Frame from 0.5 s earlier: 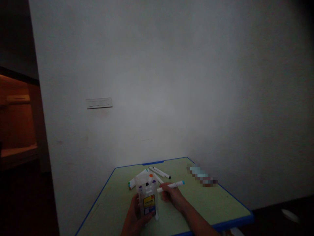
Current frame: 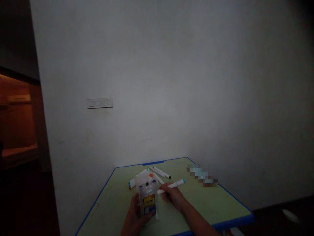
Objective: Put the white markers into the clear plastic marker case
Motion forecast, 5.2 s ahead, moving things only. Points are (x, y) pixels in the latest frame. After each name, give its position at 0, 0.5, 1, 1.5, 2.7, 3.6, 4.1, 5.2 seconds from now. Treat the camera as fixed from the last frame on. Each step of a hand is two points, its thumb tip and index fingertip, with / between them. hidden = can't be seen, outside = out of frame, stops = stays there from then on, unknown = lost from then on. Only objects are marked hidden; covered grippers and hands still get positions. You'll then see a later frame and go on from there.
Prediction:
white marker with light blue cap: (172, 186) (172, 186) (172, 186) (172, 169) (146, 176) stops
white marker with yellow cap: (158, 178) (158, 178) (158, 178) (158, 178) (158, 178) (163, 157) (160, 180) (164, 180)
right hand: (162, 186)/(161, 190) (164, 188)/(161, 190) (163, 188)/(161, 191) (163, 165)/(166, 174) (150, 165)/(148, 169) (170, 142)/(171, 145) (160, 173)/(158, 167) (164, 178)/(164, 180)

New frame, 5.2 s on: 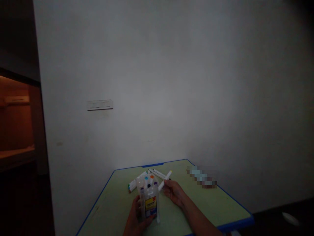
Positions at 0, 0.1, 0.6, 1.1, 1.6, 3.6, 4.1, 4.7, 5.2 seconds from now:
white marker with light blue cap: (146, 180) (146, 179) (146, 180) (145, 179) (146, 179) hidden hidden (138, 181) (138, 181)
white marker with yellow cap: (165, 182) (167, 181) (166, 184) (160, 179) (152, 170) hidden hidden (149, 178) (149, 179)
white marker with purple cap: (142, 190) (142, 189) (142, 191) (140, 190) (141, 190) hidden (146, 182) (160, 159) (163, 191)
left hand: (152, 214)/(142, 196) (152, 214)/(142, 196) (152, 214)/(142, 196) (151, 214)/(140, 196) (151, 214)/(140, 196) (151, 212)/(142, 196) (148, 206)/(139, 192) (151, 210)/(141, 195) (150, 209)/(140, 195)

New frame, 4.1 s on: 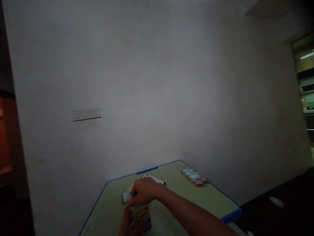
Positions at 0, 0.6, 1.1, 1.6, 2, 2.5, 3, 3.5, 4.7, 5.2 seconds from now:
white marker with purple cap: (134, 194) (145, 171) (156, 199) (155, 206) stops
white marker with orange cap: hidden (144, 190) (145, 189) (145, 191) (144, 189) (152, 183) (158, 179) (159, 194) (162, 199) (162, 199)
white marker with dark blue cap: hidden (147, 193) (147, 193) (147, 194) (147, 194) (146, 193) (146, 193) (147, 192) (146, 184) (159, 187)
right hand: (127, 208)/(134, 199) (161, 158)/(159, 164) (163, 202)/(162, 201) (156, 187)/(153, 186) (142, 193)/(142, 193) unknown

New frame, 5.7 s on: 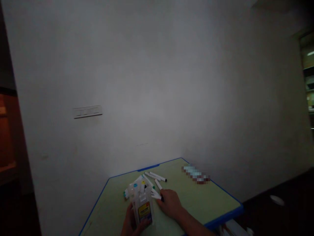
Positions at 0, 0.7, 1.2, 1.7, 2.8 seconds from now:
white marker with yellow cap: (143, 184) (145, 180) (144, 180) (143, 177) (161, 186)
right hand: (159, 200)/(161, 200) (146, 179)/(144, 177) (144, 187)/(143, 184) (148, 163)/(148, 166) (165, 194)/(165, 193)

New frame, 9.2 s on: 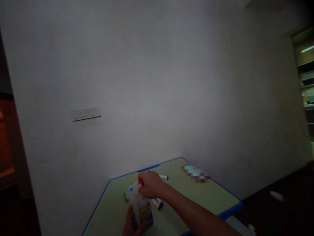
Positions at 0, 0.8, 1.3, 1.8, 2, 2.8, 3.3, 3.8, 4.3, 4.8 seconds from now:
white marker with orange cap: (140, 184) (136, 188) (135, 188) (136, 188) (136, 188) (139, 185) stops
white marker with dark blue cap: (159, 202) (159, 202) (159, 202) (159, 202) (159, 202) (159, 202) (158, 197) (156, 193) (155, 191) (146, 160)
white marker with black cap: (163, 177) (163, 177) (163, 177) (155, 175) (155, 177) (152, 167) (143, 185) (147, 188) (140, 190) (140, 191)
right hand: (142, 186)/(140, 184) (156, 191)/(154, 183) (163, 193)/(161, 189) (162, 183)/(160, 180) (163, 186)/(162, 185) (153, 156)/(153, 162) (138, 191)/(138, 190) (152, 195)/(151, 190) (154, 197)/(154, 194) (153, 163)/(154, 166)

